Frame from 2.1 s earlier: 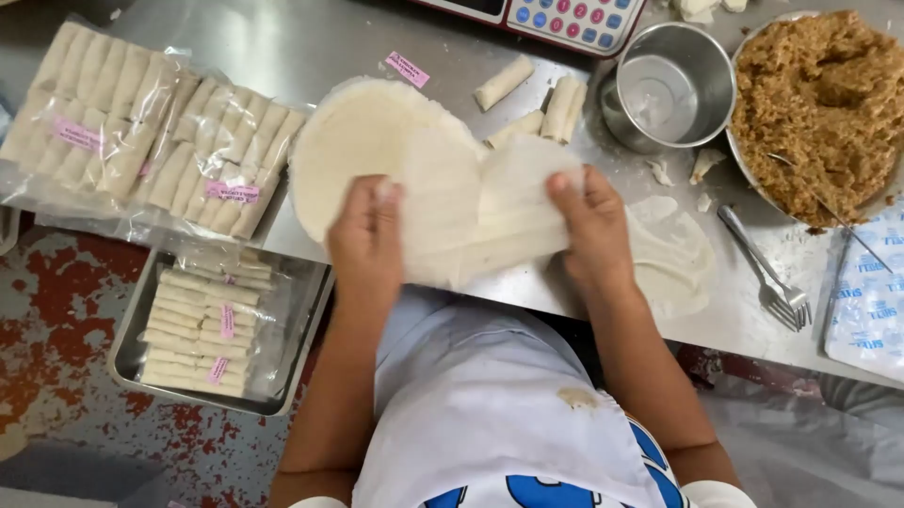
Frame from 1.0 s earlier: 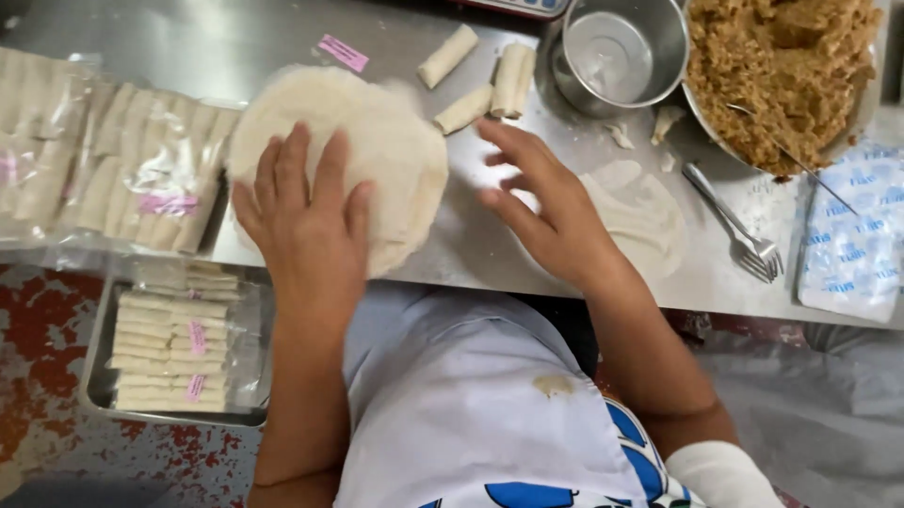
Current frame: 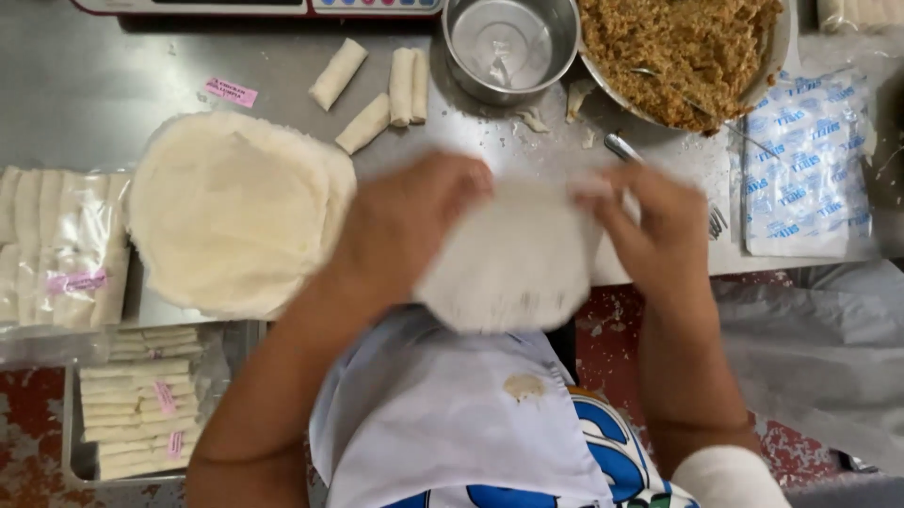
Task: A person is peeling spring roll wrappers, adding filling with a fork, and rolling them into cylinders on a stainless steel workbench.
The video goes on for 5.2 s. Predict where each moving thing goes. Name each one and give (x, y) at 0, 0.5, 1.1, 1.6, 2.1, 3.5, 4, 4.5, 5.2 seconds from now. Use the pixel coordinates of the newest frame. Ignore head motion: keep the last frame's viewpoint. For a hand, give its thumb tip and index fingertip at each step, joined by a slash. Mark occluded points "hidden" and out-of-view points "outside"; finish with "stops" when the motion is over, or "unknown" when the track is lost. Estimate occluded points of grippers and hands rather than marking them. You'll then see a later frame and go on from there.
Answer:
thin round spring roll wrapper: (508, 257) (468, 222) (476, 219) stops
metal fork: (710, 116) (710, 116) (710, 116) (710, 116) (710, 116) hidden hidden (762, 34) (534, 234)
left hand: (482, 183)/(482, 176) (437, 274)/(438, 269) (468, 258)/(412, 200) (465, 260)/(413, 203) (493, 251)/(460, 188) (490, 294)/(496, 266) (482, 281)/(486, 275) (478, 276)/(461, 227) (478, 280)/(469, 236)
right hand: (589, 194)/(584, 185) (546, 259)/(530, 258) (480, 132)/(489, 66) (435, 238)/(432, 171) (527, 237)/(536, 180) unknown

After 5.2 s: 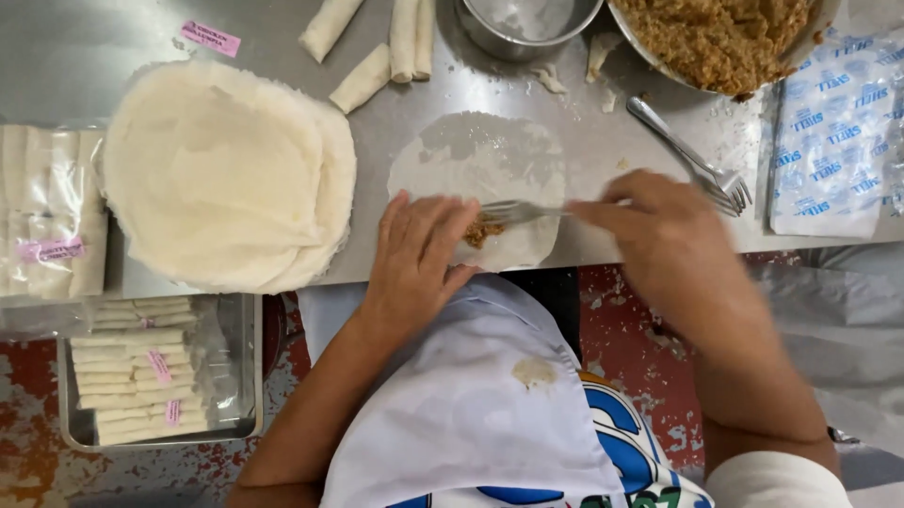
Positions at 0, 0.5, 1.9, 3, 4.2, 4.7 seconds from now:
thin round spring roll wrapper: (477, 188) (478, 180) (478, 171) stops
metal fork: (544, 212) outside (759, 39) stops
left hand: (481, 260)/(472, 212) (463, 209)/(463, 214) (480, 201)/(494, 184) (471, 207)/(475, 193) (475, 223)/(491, 187) (462, 195)/(467, 188)
right hand: (604, 214)/(569, 204) outside (542, 189)/(556, 179) (495, 218)/(477, 204) (503, 172)/(487, 124) (496, 190)/(498, 184)

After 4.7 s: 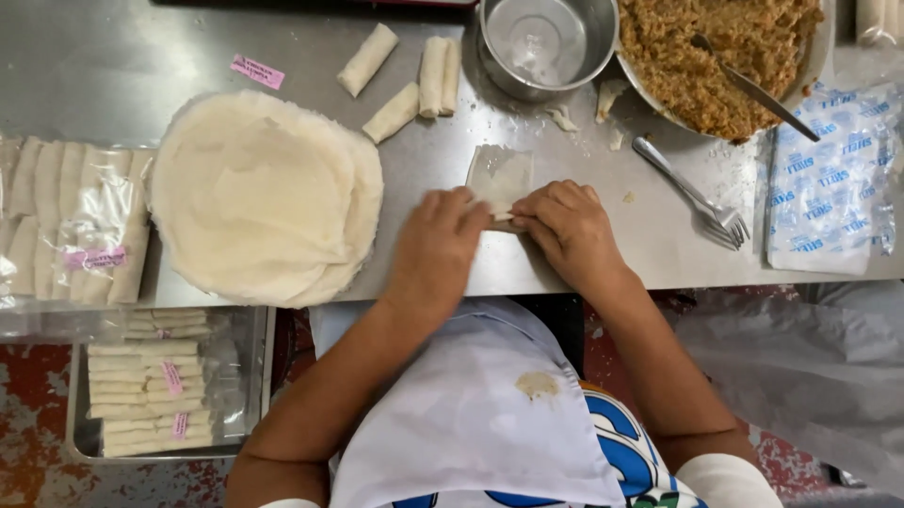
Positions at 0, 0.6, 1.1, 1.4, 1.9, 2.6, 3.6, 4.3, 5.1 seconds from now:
thin round spring roll wrapper: (499, 193) (501, 192) (501, 182) (502, 183) (509, 167) (520, 150) (406, 80) stops
thin round spring roll wrapper: (264, 198) (264, 198) (264, 198) (264, 198) (264, 198) (264, 198) (219, 205) (466, 239) (495, 234)
left hand: (484, 221)/(489, 215) (485, 206)/(492, 211) (479, 202)/(492, 202) (478, 178)/(484, 185) (483, 162)/(501, 153) (505, 155)/(514, 142) (223, 179)/(153, 147) (479, 181)/(476, 181) (502, 247)/(505, 210)
right hand: (514, 217)/(516, 211) (509, 203)/(511, 197) (515, 206)/(516, 188) (519, 187)/(520, 178) (519, 179)/(521, 162) (513, 173)/(525, 127) (514, 200)/(517, 168) (523, 249)/(527, 163) (563, 117)/(560, 93)

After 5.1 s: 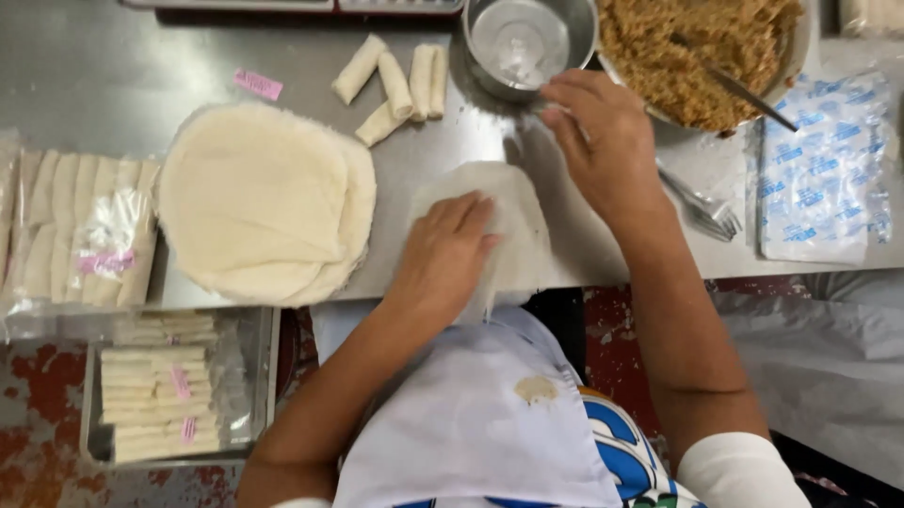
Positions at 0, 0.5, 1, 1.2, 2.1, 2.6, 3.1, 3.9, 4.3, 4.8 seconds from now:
thin round spring roll wrapper: (487, 230) (470, 218) (475, 220) (475, 220) (509, 214) stops
metal fork: (736, 86) (736, 86) (736, 86) (736, 86) (736, 86) (736, 86) (721, 72) hidden hidden (827, 70)
left hand: (494, 242)/(495, 205) (541, 273)/(558, 242) (437, 202)/(444, 160) (440, 191)/(446, 152) (464, 170)/(471, 151) (516, 232)/(461, 158) (572, 212)/(537, 134) (497, 287)/(525, 253) (505, 292)/(514, 255) (509, 294)/(499, 240)
right hand: (546, 112)/(541, 89) (496, 74)/(512, 70) (453, 213)/(456, 164) (499, 202)/(515, 157) (571, 170)/(571, 147) (579, 201)/(599, 166) (742, 80)/(742, 73) (848, 64)/(822, 66) (868, 62)/(831, 61) (862, 84)/(857, 71)

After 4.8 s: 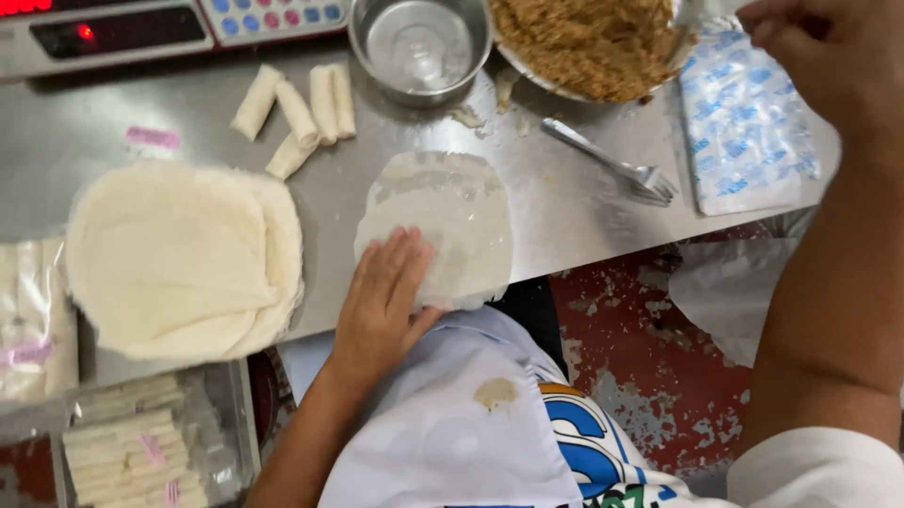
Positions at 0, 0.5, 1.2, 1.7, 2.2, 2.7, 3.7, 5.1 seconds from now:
thin round spring roll wrapper: (435, 229) (435, 229) (435, 229) (435, 229) (435, 199) (424, 211) (421, 207) (415, 195)
metal fork: (713, 20) (490, 245) (479, 236) (649, 49) (667, 79) stops
left hand: (448, 301)/(425, 250) (455, 308)/(440, 238) (456, 310)/(403, 220) (441, 308)/(435, 284) (423, 200)/(422, 191) (429, 258)/(436, 235) (432, 242)/(436, 221) (438, 241)/(439, 227)
right hand: (752, 26)/(744, 14) (537, 227)/(507, 229) (525, 230)/(508, 231) (684, 64)/(664, 78) (449, 224)/(455, 196) (443, 257)/(441, 241) (464, 220)/(476, 223) (412, 192)/(380, 156)

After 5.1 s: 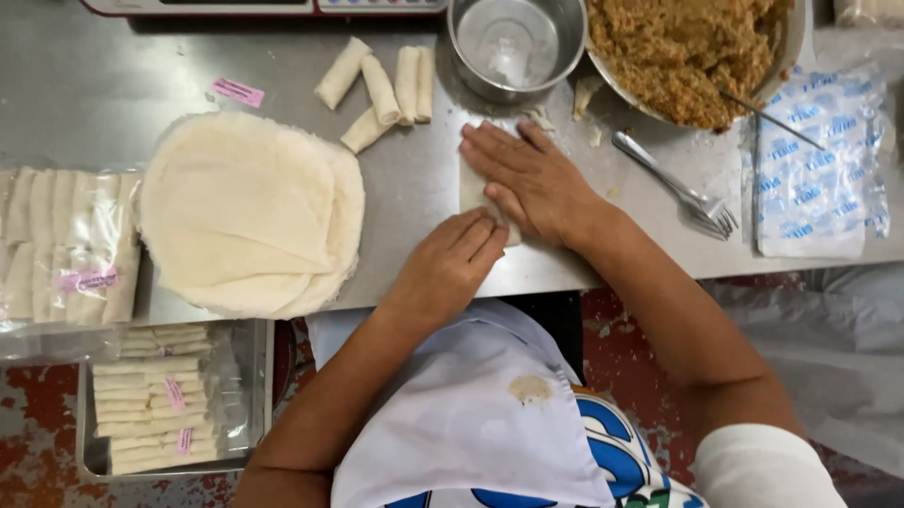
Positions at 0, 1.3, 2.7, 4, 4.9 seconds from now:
thin round spring roll wrapper: (487, 190) (491, 190) (498, 165) (505, 190) (378, 61)
left hand: (504, 240)/(507, 226) (480, 225)/(487, 214) (464, 174)/(482, 135) (498, 202)/(494, 143) (298, 200)/(262, 186)
right hand: (486, 187)/(460, 148) (509, 210)/(511, 205) (505, 180)/(504, 140) (507, 177)/(503, 143) (394, 100)/(397, 69)

